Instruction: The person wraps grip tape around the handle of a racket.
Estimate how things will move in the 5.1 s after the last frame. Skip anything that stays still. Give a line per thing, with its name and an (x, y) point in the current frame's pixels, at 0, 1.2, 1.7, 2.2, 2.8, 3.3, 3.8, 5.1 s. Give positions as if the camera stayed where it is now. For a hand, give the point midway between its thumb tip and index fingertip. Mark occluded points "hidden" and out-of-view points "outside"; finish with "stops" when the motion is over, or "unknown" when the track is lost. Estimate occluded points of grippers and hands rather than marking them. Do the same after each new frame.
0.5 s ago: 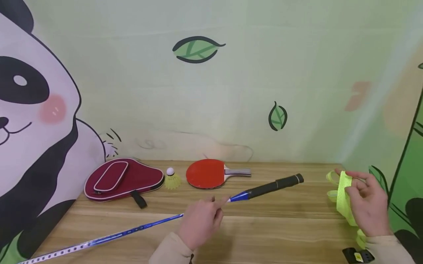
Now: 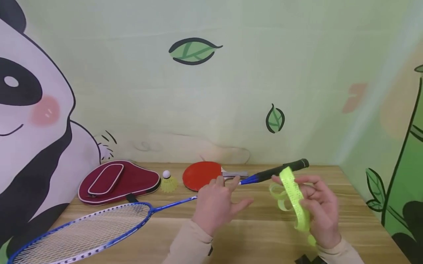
blue badminton racket: (178, 203) (129, 203) (128, 203) (167, 201) (164, 199) (157, 198) (119, 205) (167, 191)
neon yellow grip tape: (295, 201) (303, 166) (296, 203) (287, 207) (260, 202) (244, 213) hidden (243, 199)
left hand: (241, 184) (188, 167) (180, 166) (219, 168) (209, 166) (204, 165) (183, 175) (229, 167)

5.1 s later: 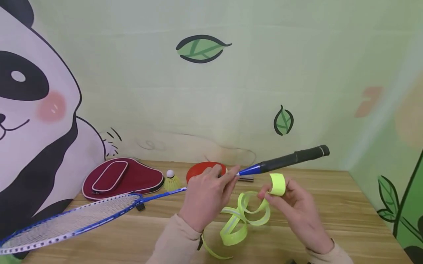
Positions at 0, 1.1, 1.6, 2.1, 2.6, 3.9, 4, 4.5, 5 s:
blue badminton racket: (171, 193) (206, 160) (182, 178) (173, 176) (163, 179) (167, 185) (169, 183) (170, 177) (167, 176)
neon yellow grip tape: (251, 208) (270, 195) (269, 192) (262, 195) (255, 196) (261, 189) (263, 189) stops
left hand: (235, 171) (250, 193) (247, 161) (241, 161) (233, 158) (239, 163) (240, 164) (247, 168) (244, 167)
right hand: (260, 187) (273, 174) (266, 176) (257, 178) (252, 179) (254, 174) (255, 177) (258, 175) (255, 180)

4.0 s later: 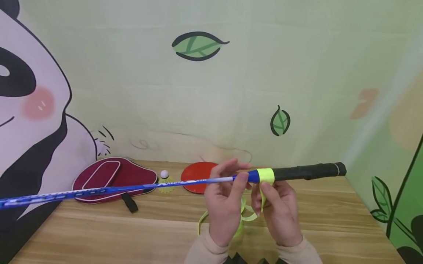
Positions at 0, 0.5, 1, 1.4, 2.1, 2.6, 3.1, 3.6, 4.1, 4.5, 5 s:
blue badminton racket: (163, 185) (165, 179) (161, 177) (157, 176) (163, 175) (163, 178) (158, 180) (158, 178) (158, 175) (159, 171) (156, 173)

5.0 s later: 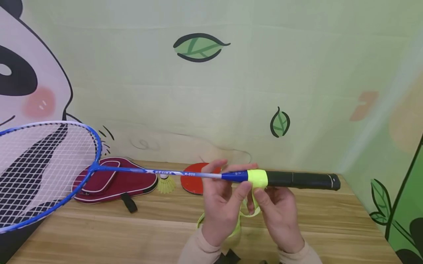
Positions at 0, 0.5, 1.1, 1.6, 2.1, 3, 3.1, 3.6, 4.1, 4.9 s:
blue badminton racket: (156, 172) (157, 170) (157, 172) (156, 172) (153, 174) (153, 174) (152, 174) (150, 179) (154, 173) (156, 175)
right hand: (247, 182) (247, 182) (250, 177) (249, 182) (249, 179) (248, 182) (248, 182) (251, 174) (250, 179) (252, 180)

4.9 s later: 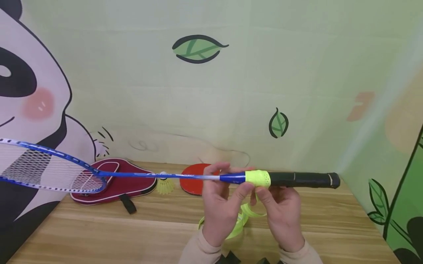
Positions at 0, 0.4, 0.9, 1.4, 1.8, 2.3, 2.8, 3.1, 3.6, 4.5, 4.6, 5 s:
left hand: (237, 171) (236, 170) (233, 172) (232, 172) (232, 170) stops

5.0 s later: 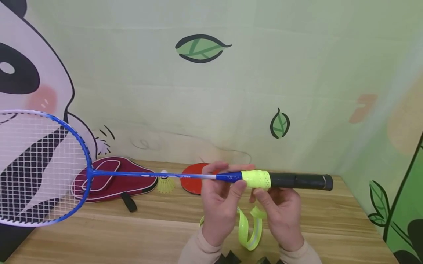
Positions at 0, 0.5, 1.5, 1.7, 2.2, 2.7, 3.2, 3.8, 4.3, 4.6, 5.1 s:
blue badminton racket: (150, 175) (149, 174) (154, 169) (154, 170) (152, 169) (152, 168) (151, 167) (150, 165) (148, 173) (150, 172) (150, 168)

